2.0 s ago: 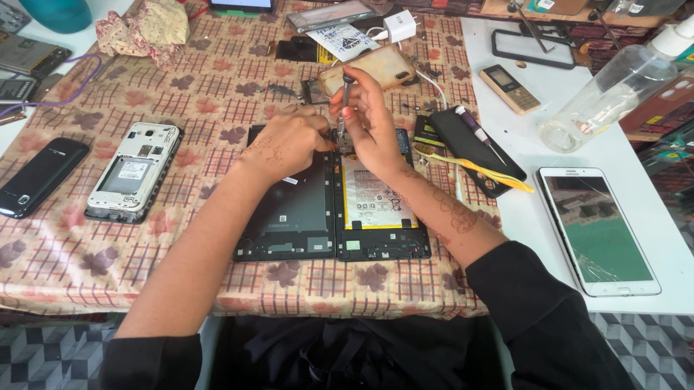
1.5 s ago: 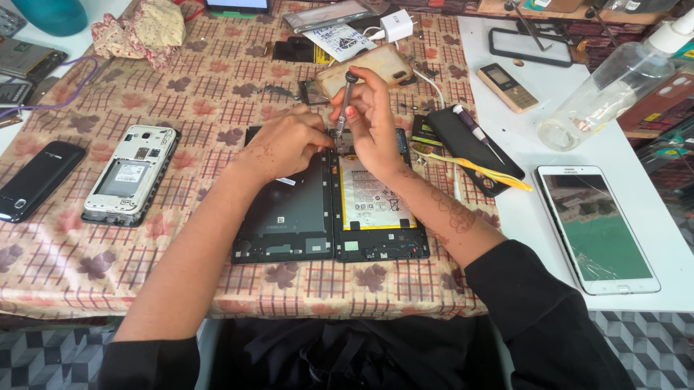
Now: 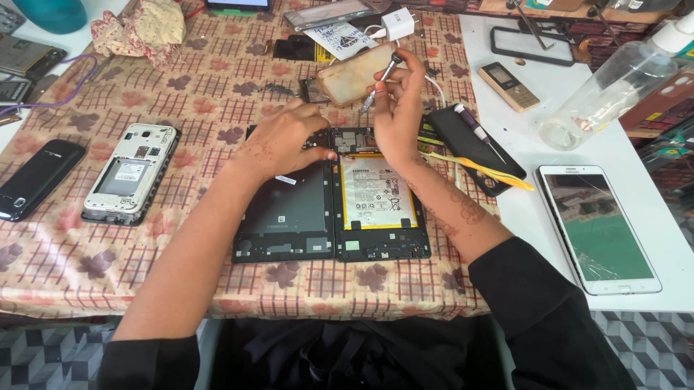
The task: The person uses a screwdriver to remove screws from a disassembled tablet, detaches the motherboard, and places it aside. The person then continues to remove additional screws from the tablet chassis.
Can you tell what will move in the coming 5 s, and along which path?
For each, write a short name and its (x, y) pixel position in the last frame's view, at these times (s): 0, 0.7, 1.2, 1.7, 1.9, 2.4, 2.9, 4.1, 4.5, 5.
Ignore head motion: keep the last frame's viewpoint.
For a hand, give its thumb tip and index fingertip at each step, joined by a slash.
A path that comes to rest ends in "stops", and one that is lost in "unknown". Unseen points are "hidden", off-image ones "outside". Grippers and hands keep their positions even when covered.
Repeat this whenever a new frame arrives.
precision screwdriver: (381, 85) (381, 96) (372, 93) (389, 94) (389, 95) (393, 101) (369, 102) (374, 99) (384, 99) (374, 133)
blue motherboard: (369, 142) (369, 142) (369, 142) (369, 142) (369, 142) (369, 142) (369, 142) (369, 142) (369, 142) (353, 141)
small metal shield plate: (348, 140) (348, 140) (348, 145) (322, 115) (314, 125) hidden hidden hidden hidden hidden
left hand: (330, 160)/(330, 126) (339, 185)/(335, 134) (343, 158)/(345, 105) (315, 116)/(326, 111) (311, 115)/(324, 114) (343, 157)/(328, 136) (333, 151)/(326, 134) (343, 174)/(324, 145) (342, 176)/(329, 148) (335, 175)/(325, 148)
right hand: (376, 81)/(399, 52) (383, 87)/(403, 59) (375, 93)/(389, 58) (389, 86)/(404, 55) (391, 83)/(405, 52) (397, 96)/(411, 70) (369, 92)/(386, 64) (380, 91)/(390, 68) (376, 104)/(373, 100) (365, 150)/(363, 130)

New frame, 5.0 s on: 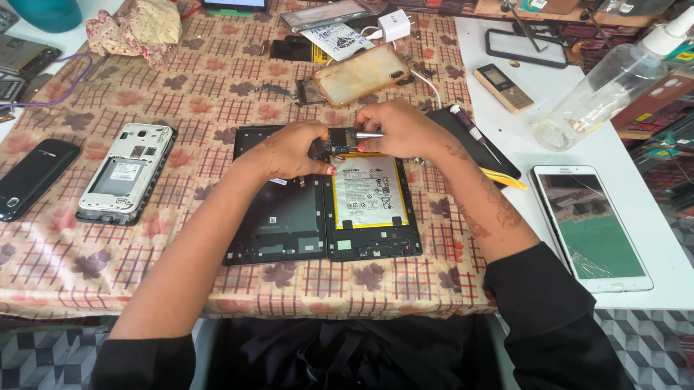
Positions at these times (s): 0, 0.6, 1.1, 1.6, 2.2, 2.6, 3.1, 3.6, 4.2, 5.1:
precision screwdriver: (371, 134) (370, 131) (405, 135) (419, 117) (398, 125) (390, 101) (372, 145) (356, 127) (407, 101) (435, 132)
blue motherboard: (349, 142) (357, 142) (368, 142) (373, 142) (364, 138) (363, 107) (331, 129) (343, 146) (393, 136) (426, 164)
left hand: (331, 176)/(321, 148) (346, 182)/(349, 150) (348, 181)/(349, 149) (344, 183)/(337, 148) (337, 128)/(329, 118) (308, 97)/(324, 108) (307, 92)/(313, 97) (334, 127)/(335, 109) (343, 138)/(338, 77) (337, 213)/(350, 125)
right hand: (361, 151)/(360, 131) (368, 160)/(355, 126) (410, 173)/(391, 132) (434, 158)/(416, 109) (388, 155)/(394, 110) (383, 118)/(377, 110) (344, 137)/(338, 133) (344, 144)/(343, 135) (400, 132)/(402, 123) (433, 157)/(436, 154)

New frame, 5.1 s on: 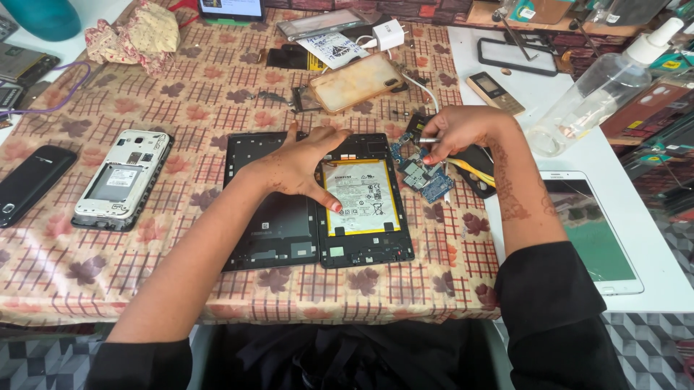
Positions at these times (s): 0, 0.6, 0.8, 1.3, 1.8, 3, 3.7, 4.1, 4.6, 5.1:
precision screwdriver: (429, 140) (435, 119) (413, 134) (421, 115) hidden (381, 140) (360, 183) (426, 169) (432, 181) (431, 185)
blue motherboard: (421, 170) (426, 167) (430, 170) (434, 157) (427, 153) stops
tablet chassis with battery: (361, 199) (360, 199) (360, 199) (360, 199) (358, 200) (360, 187) stops
left hand: (334, 218)/(346, 132) (336, 216)/(349, 135) (335, 214)/(350, 135) (336, 213)/(348, 137) (274, 131)/(279, 131) (310, 134)/(309, 115) (350, 219)/(359, 161) (353, 217)/(361, 171) (384, 200)/(373, 156) (369, 199)/(362, 164)
right hand: (428, 164)/(431, 161) (420, 155)/(441, 140) (411, 181)/(417, 126) (408, 151)/(413, 112) (364, 262)/(328, 148) (380, 148)/(381, 87) (356, 213)/(359, 158) (407, 195)/(449, 130) (415, 209)/(452, 148) (416, 211)/(451, 152)

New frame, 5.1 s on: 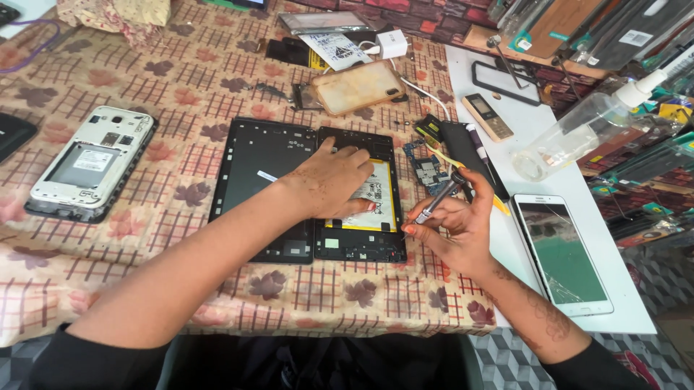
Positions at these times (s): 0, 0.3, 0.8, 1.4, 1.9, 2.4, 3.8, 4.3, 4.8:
precision screwdriver: (434, 203) (432, 208) (433, 209) (429, 217) (430, 209) (429, 212) (428, 213) (427, 212) (427, 208)
left hand: (367, 210)/(362, 172) (343, 222)/(339, 191) (381, 236)/(389, 186) (378, 230)/(386, 185) (377, 229)/(386, 190) stops
right hand: (414, 227)/(459, 172) (413, 229)/(456, 175) (412, 231)/(455, 177) (425, 231)/(453, 201) (430, 222)/(455, 177) (426, 228)/(452, 189) (420, 227)/(458, 184) (420, 230)/(455, 192) (423, 224)/(459, 185)

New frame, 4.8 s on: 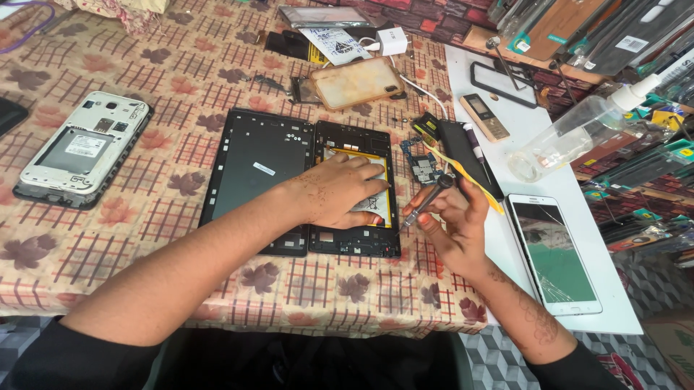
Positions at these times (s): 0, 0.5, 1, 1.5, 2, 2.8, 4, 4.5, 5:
precision screwdriver: (424, 203) (426, 203) (426, 200) (436, 202) (439, 203) (412, 225) stops
left hand: (372, 224)/(381, 186) (372, 224)/(381, 186) (371, 223)/(381, 186) (381, 233)/(389, 217) (383, 236)/(383, 226) (275, 160)/(276, 156) (279, 135)/(281, 135) stops
right hand: (420, 219)/(458, 180) (418, 219)/(453, 177) (417, 218)/(453, 177) (431, 212)/(467, 171) (434, 212)/(477, 176) (412, 237)/(440, 193) (410, 238)/(437, 200) stops

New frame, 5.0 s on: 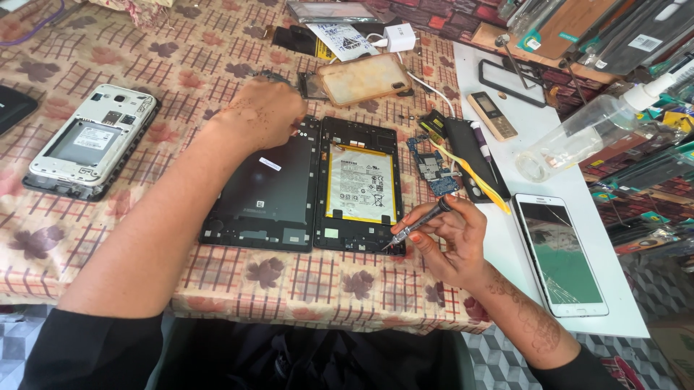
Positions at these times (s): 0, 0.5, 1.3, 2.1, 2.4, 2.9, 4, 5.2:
precision screwdriver: (416, 224) (410, 237) (415, 228) (415, 228) (415, 227) (414, 239) (415, 233) (412, 227)
left hand: (289, 132)/(290, 127) (298, 170)/(280, 155) (366, 248)/(392, 194) (364, 250)/(385, 198) (364, 250)/(386, 197) (363, 250)/(383, 200) (363, 250)/(386, 197) (348, 239)/(372, 191)
right hand: (415, 235)/(445, 196) (406, 249)/(437, 220) (408, 241)/(446, 200) (409, 242)/(442, 200) (409, 241)/(443, 200) (404, 256)/(440, 224) (405, 245)/(455, 215) (402, 249)/(441, 207)

